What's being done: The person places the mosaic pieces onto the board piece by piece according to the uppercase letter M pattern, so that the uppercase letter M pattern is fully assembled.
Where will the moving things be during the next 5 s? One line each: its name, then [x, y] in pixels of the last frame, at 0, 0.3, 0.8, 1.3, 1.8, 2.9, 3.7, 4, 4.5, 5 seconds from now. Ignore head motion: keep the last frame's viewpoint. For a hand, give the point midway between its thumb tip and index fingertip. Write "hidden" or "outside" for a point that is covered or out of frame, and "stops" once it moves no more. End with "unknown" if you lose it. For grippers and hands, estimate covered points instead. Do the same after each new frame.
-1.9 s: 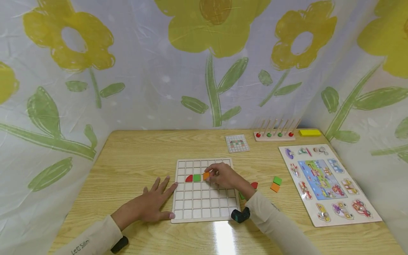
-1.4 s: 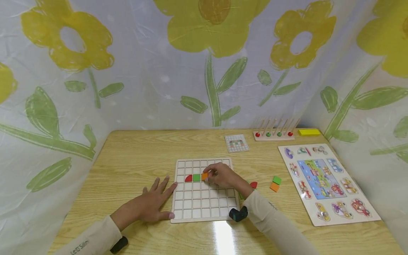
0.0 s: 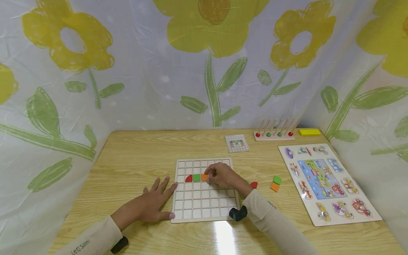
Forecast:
green square tile: hidden hidden hidden hidden hidden [245, 184] [245, 183] [245, 182] [244, 180] [242, 174]
right hand: [201, 177] [201, 177] [201, 174] [212, 169] [224, 172] [237, 180] [236, 182] [236, 182] [235, 180] [232, 173]

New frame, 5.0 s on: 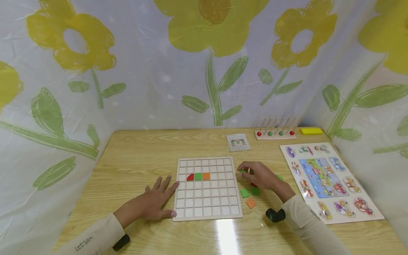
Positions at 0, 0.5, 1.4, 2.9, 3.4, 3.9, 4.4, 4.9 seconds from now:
green square tile: [243, 173] [237, 170] [228, 172] [219, 174] [218, 172] [216, 173] [214, 174] [214, 176]
right hand: [233, 172] [228, 171] [222, 171] [213, 174] [212, 172] [211, 172] [208, 174] [208, 175]

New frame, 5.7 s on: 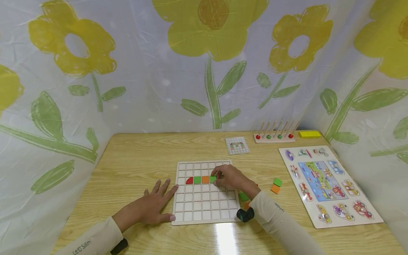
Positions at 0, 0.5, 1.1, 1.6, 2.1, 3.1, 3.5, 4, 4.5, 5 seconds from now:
right hand: [208, 179] [208, 179] [208, 177] [220, 170] [233, 176] [248, 186] stops

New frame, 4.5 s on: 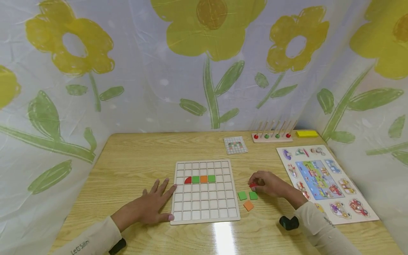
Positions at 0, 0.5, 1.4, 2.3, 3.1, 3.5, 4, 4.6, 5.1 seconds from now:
red quarter-circle tile: [253, 184] [254, 184] [250, 181] [244, 181] [235, 179] [233, 178] [230, 177] [225, 176] [222, 177]
right hand: [245, 185] [246, 186] [240, 183] [234, 181] [226, 178] [224, 177] [222, 177] [218, 174] [216, 176]

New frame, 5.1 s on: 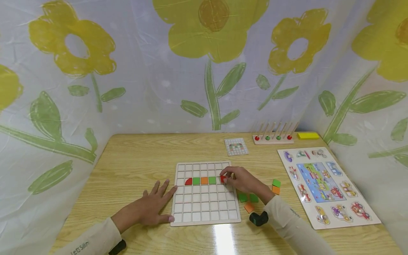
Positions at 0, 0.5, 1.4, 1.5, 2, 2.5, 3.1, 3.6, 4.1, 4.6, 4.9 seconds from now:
right hand: [217, 177] [215, 177] [215, 177] [215, 177] [215, 180] [216, 180] [216, 180] [216, 179] [220, 178] [231, 181] [236, 185]

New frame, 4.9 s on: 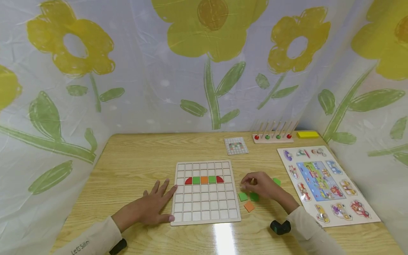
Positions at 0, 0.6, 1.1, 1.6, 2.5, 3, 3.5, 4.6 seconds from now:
green square tile: [254, 196] [254, 196] [254, 196] [254, 196] [254, 193] [253, 190] [248, 188] [235, 185]
right hand: [236, 184] [245, 193] [244, 194] [244, 195] [244, 193] [242, 191] [238, 189] [228, 186]

